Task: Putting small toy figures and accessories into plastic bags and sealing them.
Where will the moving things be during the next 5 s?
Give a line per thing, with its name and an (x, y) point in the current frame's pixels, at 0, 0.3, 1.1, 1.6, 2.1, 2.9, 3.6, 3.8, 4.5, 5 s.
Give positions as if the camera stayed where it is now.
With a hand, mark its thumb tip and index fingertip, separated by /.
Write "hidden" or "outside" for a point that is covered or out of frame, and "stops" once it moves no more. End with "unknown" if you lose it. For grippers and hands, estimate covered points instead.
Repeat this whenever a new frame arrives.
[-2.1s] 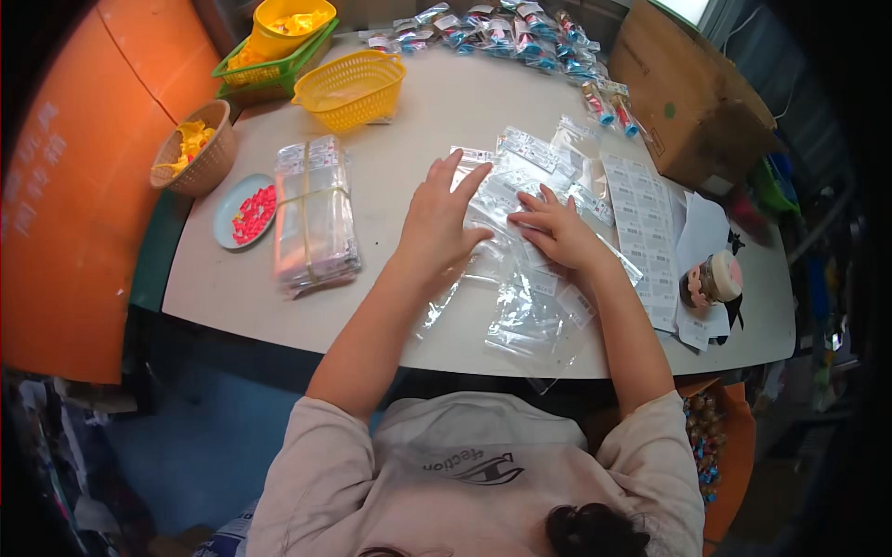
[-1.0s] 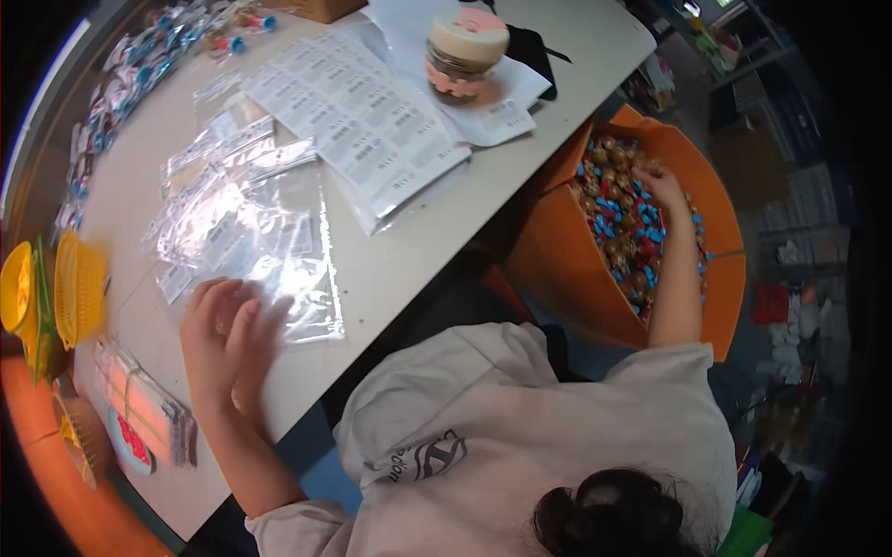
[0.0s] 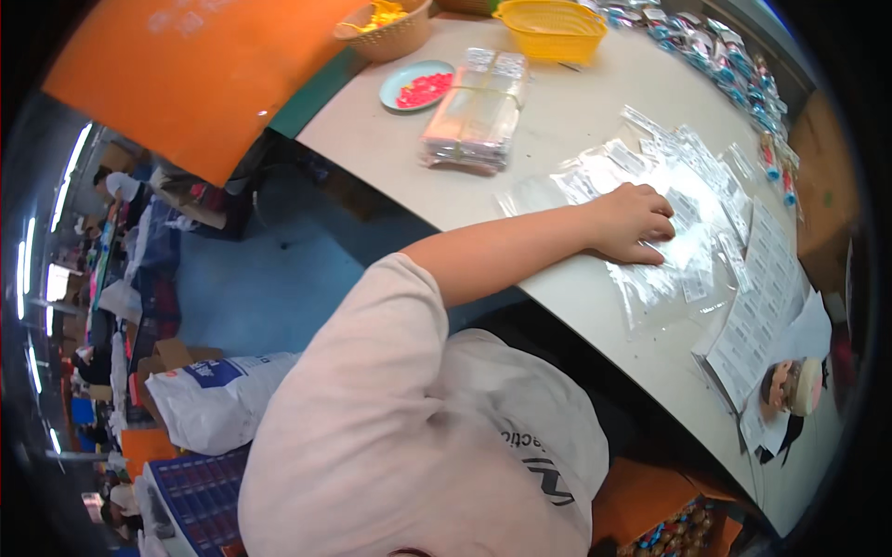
first handful of red and blue toy figures: hidden hidden (817, 241) (767, 239) stops
left hand: (655, 261)/(665, 237) (653, 254)/(662, 232) (645, 246)/(649, 236) (649, 239)/(650, 227) (648, 216)/(653, 202) (595, 197)/(579, 173) (636, 160)/(616, 133) (648, 175)/(642, 153) (675, 170)/(661, 139) (637, 180)/(645, 155)
right hand: (586, 407)/(605, 387) (615, 508)/(632, 504) (800, 260)/(819, 243) (800, 269)/(824, 248) (652, 538)/(646, 548) (637, 523)/(647, 521) unknown

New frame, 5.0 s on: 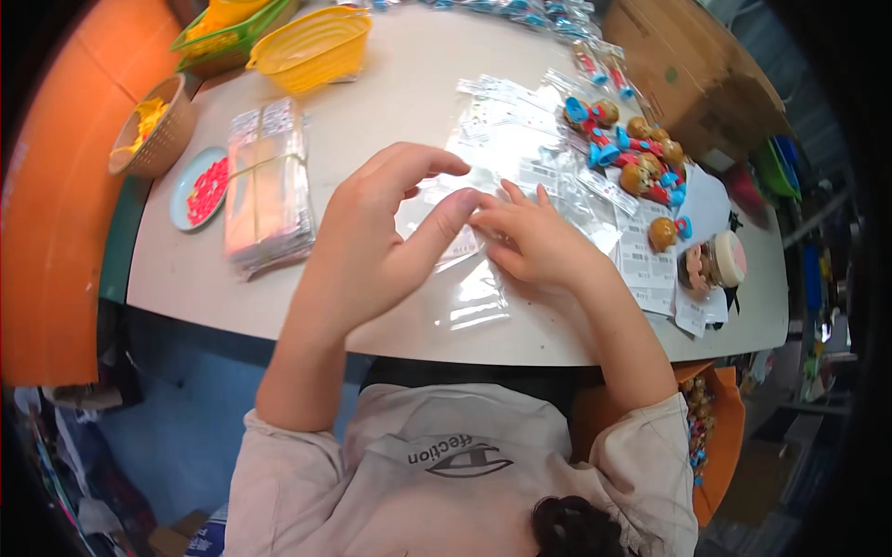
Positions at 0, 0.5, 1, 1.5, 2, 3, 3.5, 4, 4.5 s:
red toy figure with brown head and blue base: hidden (599, 143) (598, 146) (548, 187) (576, 190) (575, 190) (557, 189) (533, 233) (529, 232)
clear plastic bag with header and label: hidden hidden (499, 170) (437, 153) (464, 171) (466, 175) (444, 170) (426, 175) (403, 182)
left hand: (459, 205)/(457, 166) (470, 261)/(466, 192) (473, 202)/(473, 192) (457, 225)/(450, 224) (513, 251)/(495, 241) (492, 238)/(498, 228) (486, 225)/(488, 213) (484, 218)/(483, 213) (480, 211)/(478, 208)
right hand: (499, 248)/(479, 216) (587, 150)/(602, 138) (641, 157)/(646, 155) (553, 215)/(563, 210) (531, 216)/(547, 220) (520, 216)/(553, 213) (551, 216)/(559, 210) (554, 258)/(559, 250) (540, 254)/(551, 236)

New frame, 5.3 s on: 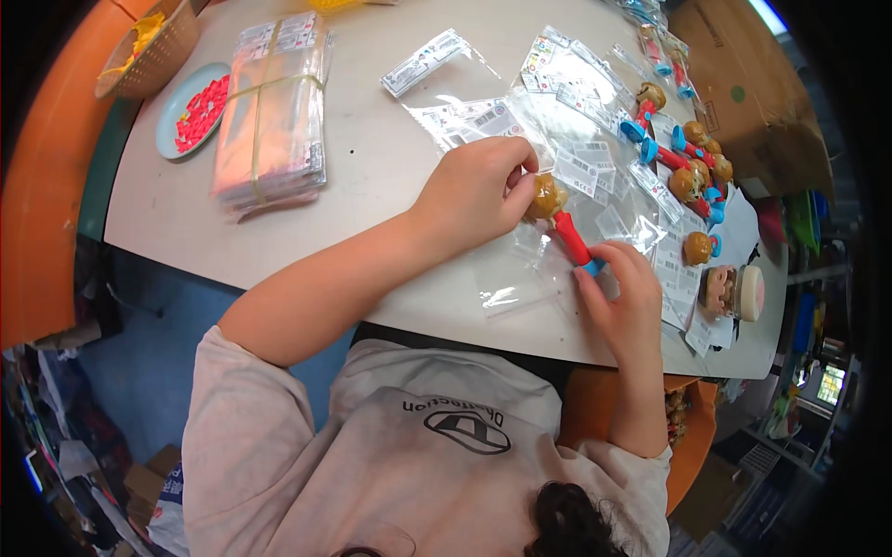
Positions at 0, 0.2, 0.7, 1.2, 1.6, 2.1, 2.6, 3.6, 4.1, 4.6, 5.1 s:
red toy figure with brown head and blue base: (562, 223) (554, 218) (546, 201) (524, 171) (520, 193) (501, 155) (493, 114) (501, 102) (496, 108) (500, 103) (509, 107)
clear plastic bag with header and label: (470, 106) (474, 104) (477, 89) (510, 94) (488, 118) (492, 97) (486, 92) (494, 93) (485, 99) (492, 92) (499, 96)
left hand: (528, 182)/(526, 176) (529, 180)/(527, 173) (535, 170)/(534, 163) (548, 193)/(555, 183) (536, 194)/(541, 186) (523, 183)/(525, 172) (503, 180)/(514, 141) (504, 162)/(494, 146) (514, 168)/(508, 154) (500, 122)/(465, 94) (520, 127)/(471, 93)
right hand: (585, 273)/(599, 249) (583, 269)/(589, 249) (593, 242)/(585, 235) (558, 230)/(557, 209) (521, 250)/(556, 191) (519, 192)/(539, 145) (510, 188)/(523, 144) (547, 177)/(558, 161) (525, 180)/(537, 155) (526, 161)/(538, 139) (522, 163)/(540, 139)

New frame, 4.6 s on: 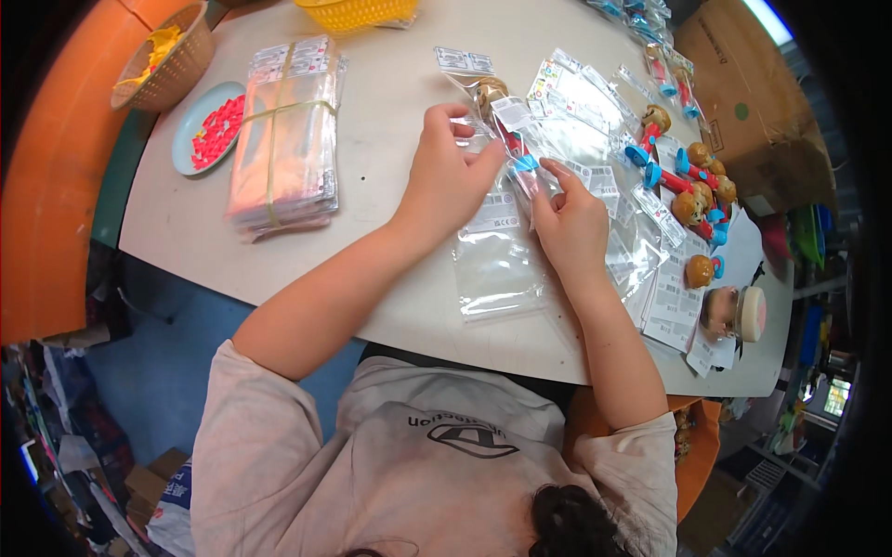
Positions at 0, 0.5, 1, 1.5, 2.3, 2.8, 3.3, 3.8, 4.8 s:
red toy figure with brown head and blue base: (507, 130) (516, 133) (510, 139) (516, 149) (502, 149) (500, 145) (496, 146) (494, 140) (502, 139)
clear plastic bag with header and label: (499, 118) (506, 122) (498, 123) (505, 133) (494, 138) (499, 138) (496, 136) (494, 133) (502, 133)
left hand: (507, 149)/(473, 120) (526, 154)/(480, 118) (514, 124)/(497, 123) (529, 149)/(511, 142) (518, 176)/(501, 148) (504, 169)/(489, 108) (537, 243)/(532, 232) stops
right hand: (532, 186)/(544, 164) (527, 189)/(546, 165) (546, 217)/(562, 189) (545, 211)/(560, 181) (558, 209)/(544, 198) (545, 215)/(536, 220) (553, 218)/(541, 227) (548, 217)/(536, 222) (542, 221)/(534, 235)

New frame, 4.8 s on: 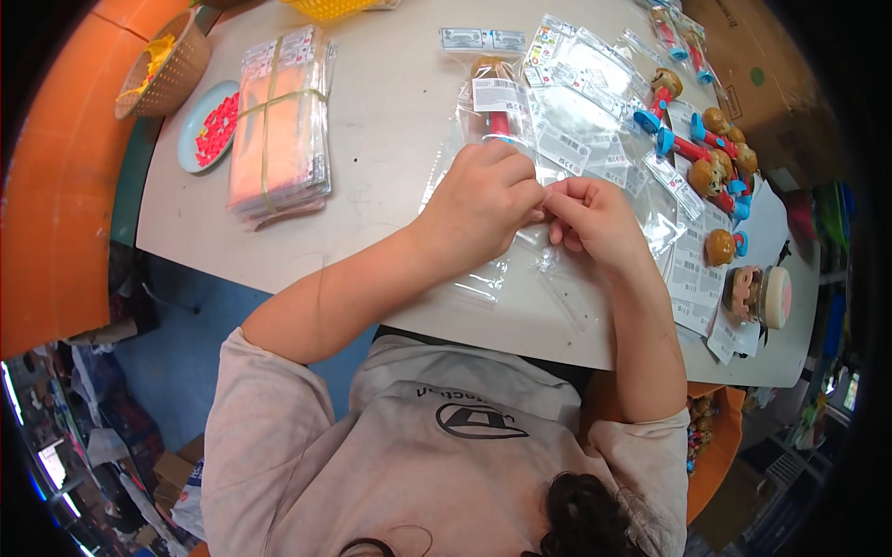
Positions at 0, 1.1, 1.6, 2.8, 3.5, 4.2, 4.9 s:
red toy figure with brown head and blue base: (496, 110) (476, 121) (476, 121) (476, 121) (484, 130) (472, 141) (472, 145)
clear plastic bag with header and label: (495, 103) (473, 117) (475, 118) (470, 121) (480, 124) (472, 129) (471, 133)
left hand: (535, 216)/(529, 205) outside outside outside (483, 230)/(504, 192) (451, 222)/(452, 207) (448, 232)/(458, 218)
right hand: (544, 193)/(537, 209) (537, 202)/(530, 216) (535, 203)/(528, 217) (528, 208)/(522, 222) (556, 189)/(545, 205) (537, 228)/(517, 181) (530, 240)/(526, 235)

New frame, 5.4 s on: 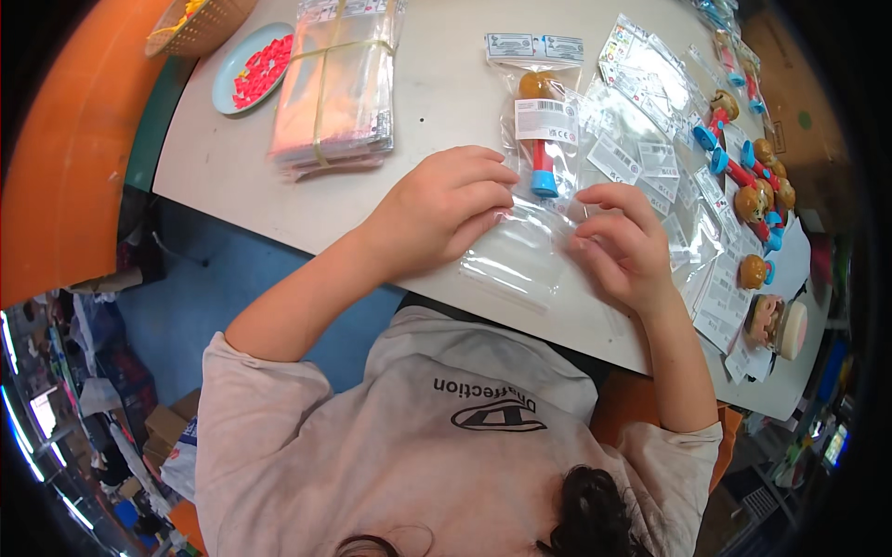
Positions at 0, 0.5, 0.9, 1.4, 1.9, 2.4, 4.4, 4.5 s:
left hand: (495, 213)/(506, 201) (501, 205)/(500, 198) (503, 201)/(501, 202) (506, 203)/(507, 203) (507, 208)/(506, 208) (507, 207)/(507, 208) (495, 202)/(488, 194) (495, 204)/(488, 196)
right hand: (587, 239)/(587, 231) (594, 216)/(588, 218) (591, 216)/(591, 211) (593, 190)/(582, 202) (595, 191)/(587, 196) (591, 224)/(585, 205) (585, 193)/(572, 191) (583, 195)/(571, 196)

